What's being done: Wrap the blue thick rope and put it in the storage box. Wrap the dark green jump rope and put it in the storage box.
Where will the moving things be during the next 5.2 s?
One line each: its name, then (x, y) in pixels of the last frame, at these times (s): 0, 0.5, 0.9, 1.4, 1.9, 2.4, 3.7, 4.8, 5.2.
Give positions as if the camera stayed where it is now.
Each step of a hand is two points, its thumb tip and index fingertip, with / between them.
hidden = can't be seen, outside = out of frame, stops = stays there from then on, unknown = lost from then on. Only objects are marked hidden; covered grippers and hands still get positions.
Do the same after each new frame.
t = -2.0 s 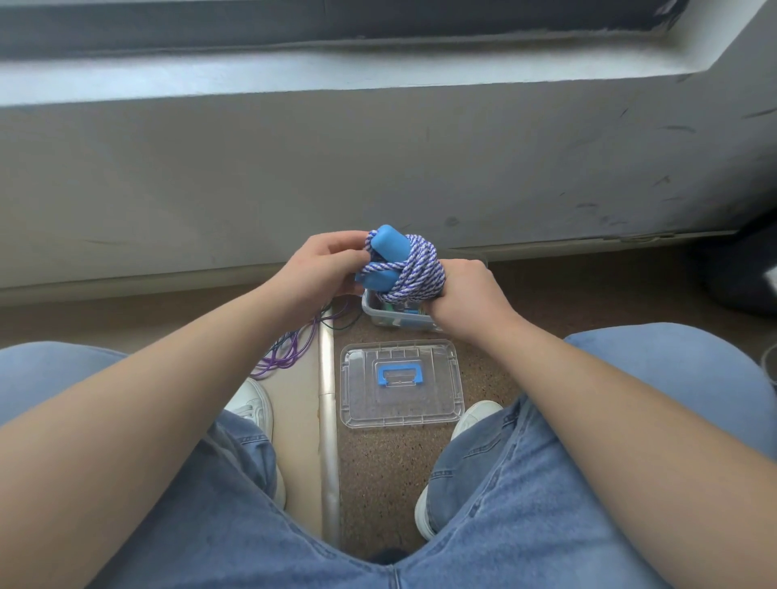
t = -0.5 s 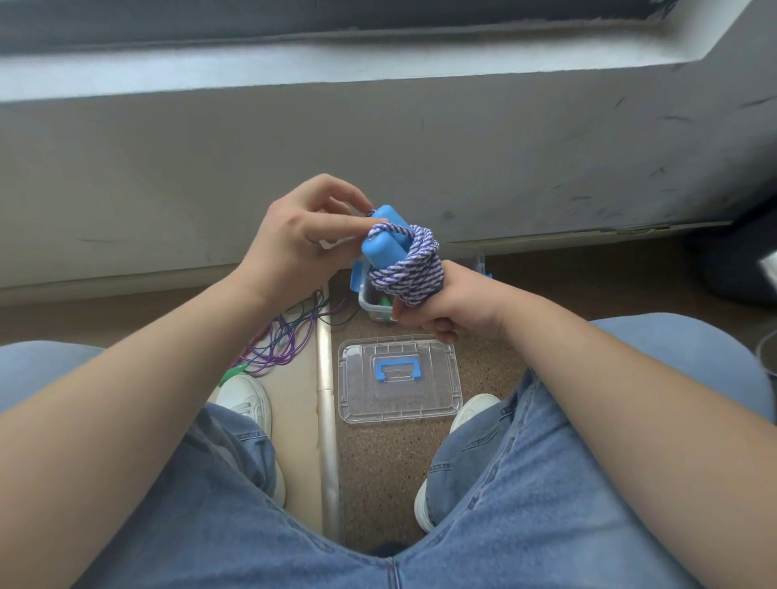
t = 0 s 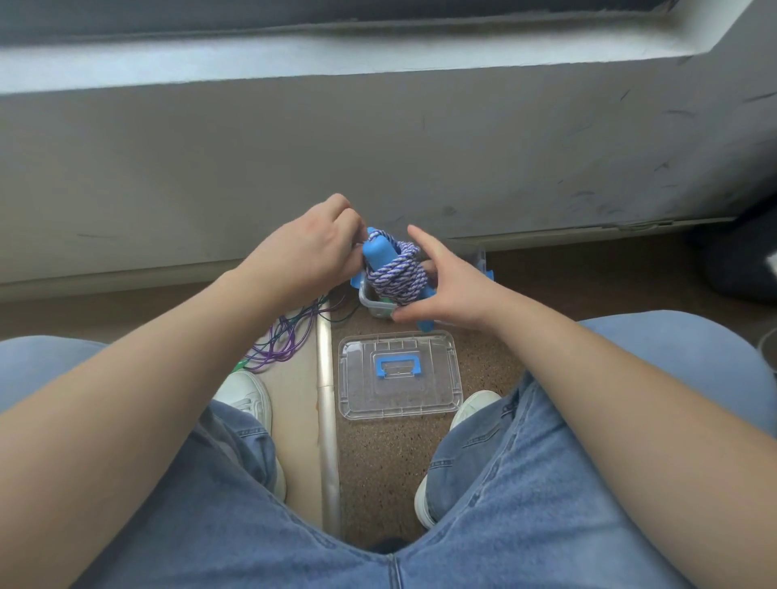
blue-and-white striped thick jump rope with blue handles: (397, 272) (418, 270) (404, 280) (423, 279) (417, 279) (416, 276) (431, 281) stops
dark green jump rope with green handles: (318, 311) (318, 311) (318, 311) (318, 311) (318, 311) (318, 311) (262, 253) (273, 270) (258, 236)
left hand: (362, 242)/(352, 235) (371, 261)/(364, 266) (375, 290)/(389, 282) (386, 301)/(401, 290) (359, 252)/(375, 217) (367, 284)/(378, 275) (268, 315)/(251, 303) (272, 313)/(271, 305) (267, 289)/(267, 288)
right hand: (391, 320)/(403, 236) (399, 276)/(416, 258) (380, 302)/(397, 264) (396, 292)/(427, 279) (400, 274)/(419, 272) (400, 254)/(422, 257) (305, 303)/(296, 304) (317, 309)/(311, 304) (308, 263)/(299, 262)

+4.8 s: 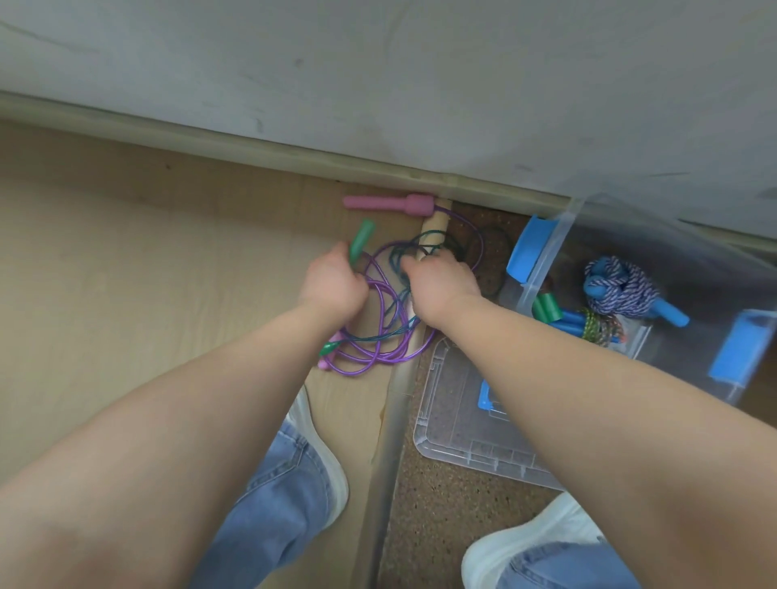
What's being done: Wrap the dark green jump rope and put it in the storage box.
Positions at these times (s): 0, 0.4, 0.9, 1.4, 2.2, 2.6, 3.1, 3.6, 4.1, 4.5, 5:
dark green jump rope with green handles: (395, 261) (413, 247) (598, 347) hidden hidden hidden hidden hidden hidden hidden hidden
left hand: (351, 271)/(349, 250) (357, 251)/(356, 241) (528, 336)/(499, 254) unknown
right hand: (422, 283)/(412, 267) (452, 231)/(436, 227) (629, 243)/(541, 249) unknown

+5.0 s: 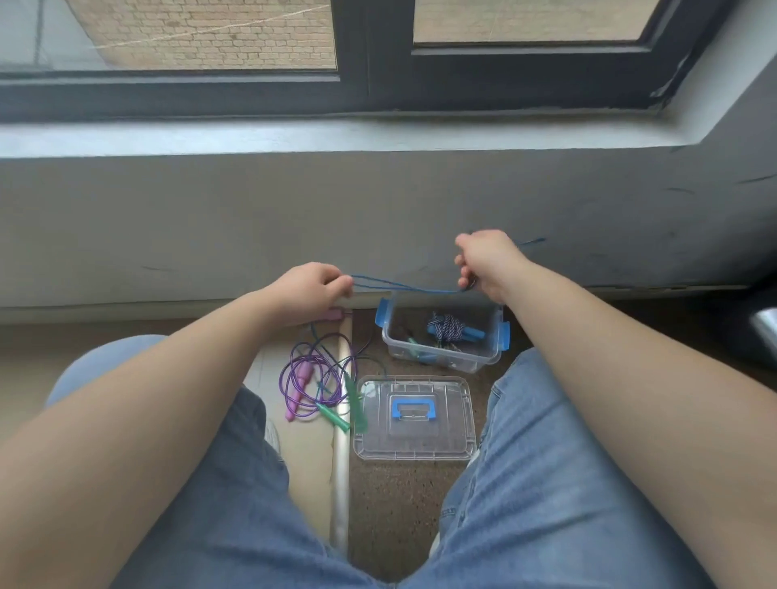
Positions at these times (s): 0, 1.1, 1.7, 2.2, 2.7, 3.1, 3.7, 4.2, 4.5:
dark green jump rope with green handles: (388, 287) (363, 297) (357, 286) (377, 286) (386, 293) (366, 282) (346, 337) (347, 362) (329, 392)
left hand: (350, 274)/(347, 297) (356, 253)/(376, 255) (332, 218)/(350, 215) (351, 245)/(367, 255) (384, 272)/(385, 280) (356, 259)/(374, 263) (313, 270)/(321, 262) (303, 320)/(303, 316) (302, 353)/(305, 348)
right hand: (460, 241)/(456, 242) (372, 277)/(366, 282) (364, 296)/(361, 247) (389, 246)/(384, 218) (421, 240)/(415, 205) (420, 294)/(420, 288) (346, 347)/(352, 361) (347, 370)/(345, 376) (325, 400)/(338, 396)

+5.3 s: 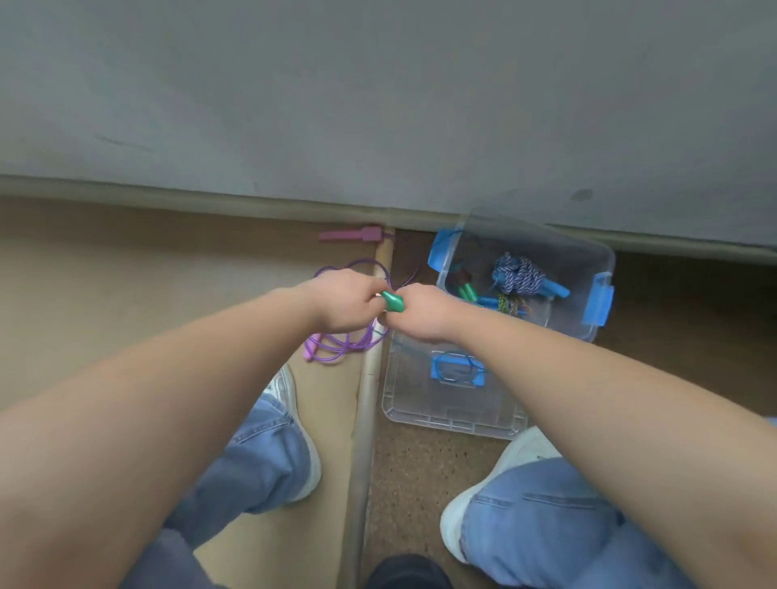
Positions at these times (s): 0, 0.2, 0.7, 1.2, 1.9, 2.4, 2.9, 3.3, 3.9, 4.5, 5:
dark green jump rope with green handles: (392, 302) (431, 288) (597, 270) (649, 285) (546, 353) (639, 281) (578, 353) (677, 257) (593, 332) (565, 382) (675, 257)
left hand: (383, 292)/(387, 300) (435, 260)/(415, 297) (609, 164)/(597, 233) (593, 166)/(606, 213) (619, 309)/(538, 322) (646, 368)/(576, 371) (660, 285)/(525, 313) (625, 331)/(571, 347) (601, 239)/(514, 291) (683, 355)/(550, 315) (604, 294)/(584, 318)
right hand: (384, 312)/(402, 325) (409, 298)/(439, 316) (576, 298)/(561, 304) (614, 334)/(635, 342) (565, 348)/(553, 327) (633, 295)/(638, 297) (585, 364)/(608, 379) (660, 286)/(674, 308) (577, 365)/(642, 404) (582, 380)/(597, 375) (638, 290)/(682, 341)

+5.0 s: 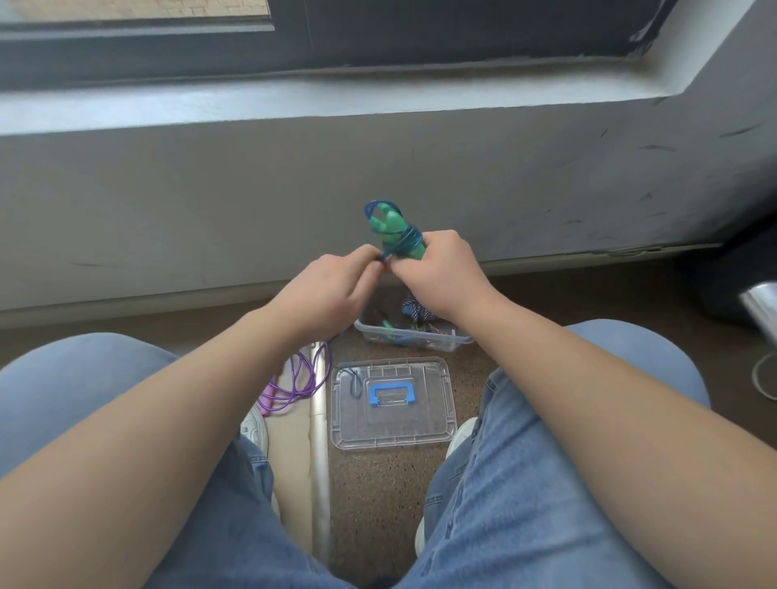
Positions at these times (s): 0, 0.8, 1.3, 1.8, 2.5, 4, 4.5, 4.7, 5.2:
dark green jump rope with green handles: (399, 237) (378, 275) (407, 260) (369, 305) (400, 309) (379, 265) (398, 282) (377, 319) (373, 291)
left hand: (378, 263)/(378, 281) (367, 262)/(350, 283) (395, 297)/(367, 306) (378, 243)/(349, 285) (392, 292)/(353, 297) (352, 245)/(330, 283) (397, 298)/(368, 302) (389, 293)/(355, 290) (371, 259)/(373, 272)
right hand: (394, 258)/(414, 274) (374, 298)/(403, 305) (426, 282)/(432, 271) (364, 325)/(390, 327) (420, 317)/(419, 308) (378, 284)/(399, 287) (415, 294)/(412, 278) (400, 320)/(388, 313) (386, 295)/(380, 272)

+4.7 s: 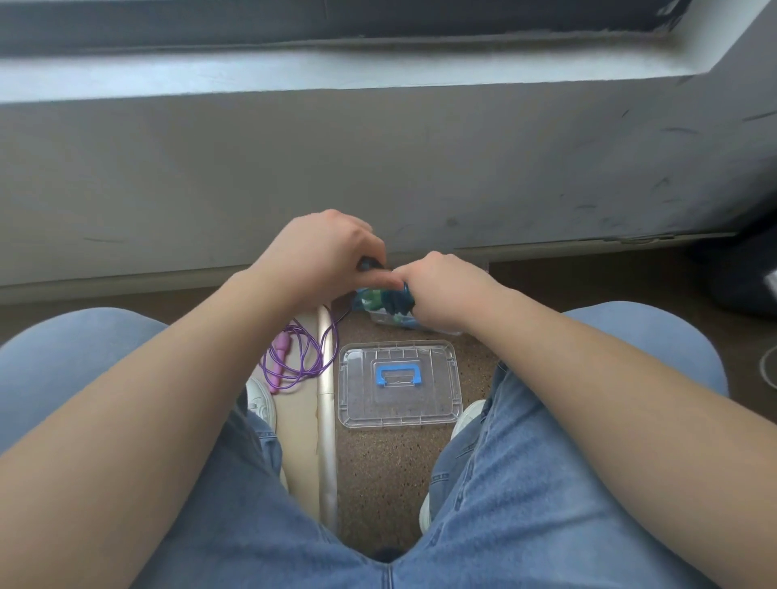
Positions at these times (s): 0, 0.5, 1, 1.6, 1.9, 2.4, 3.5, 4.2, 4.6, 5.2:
dark green jump rope with green handles: (392, 296) (389, 268) (386, 264) (385, 262) (383, 271) (399, 268) (413, 277) (418, 295) (413, 280) (408, 297)
left hand: (406, 269)/(371, 267) (388, 234)/(389, 249) (379, 250)/(361, 250) (373, 244)/(366, 235) (375, 253)/(379, 236) (365, 246)/(379, 221) (385, 237)/(386, 218) (357, 264)/(356, 257) (368, 250)/(368, 229) (350, 260)/(335, 264)
right hand: (414, 298)/(402, 291) (401, 273)/(395, 249) (372, 278)/(371, 229) (390, 251)/(382, 249) (387, 253)/(385, 261) (391, 242)/(396, 236) (388, 250)/(389, 239) (382, 281)/(387, 265) (386, 269)/(382, 243) (382, 289)/(378, 269)

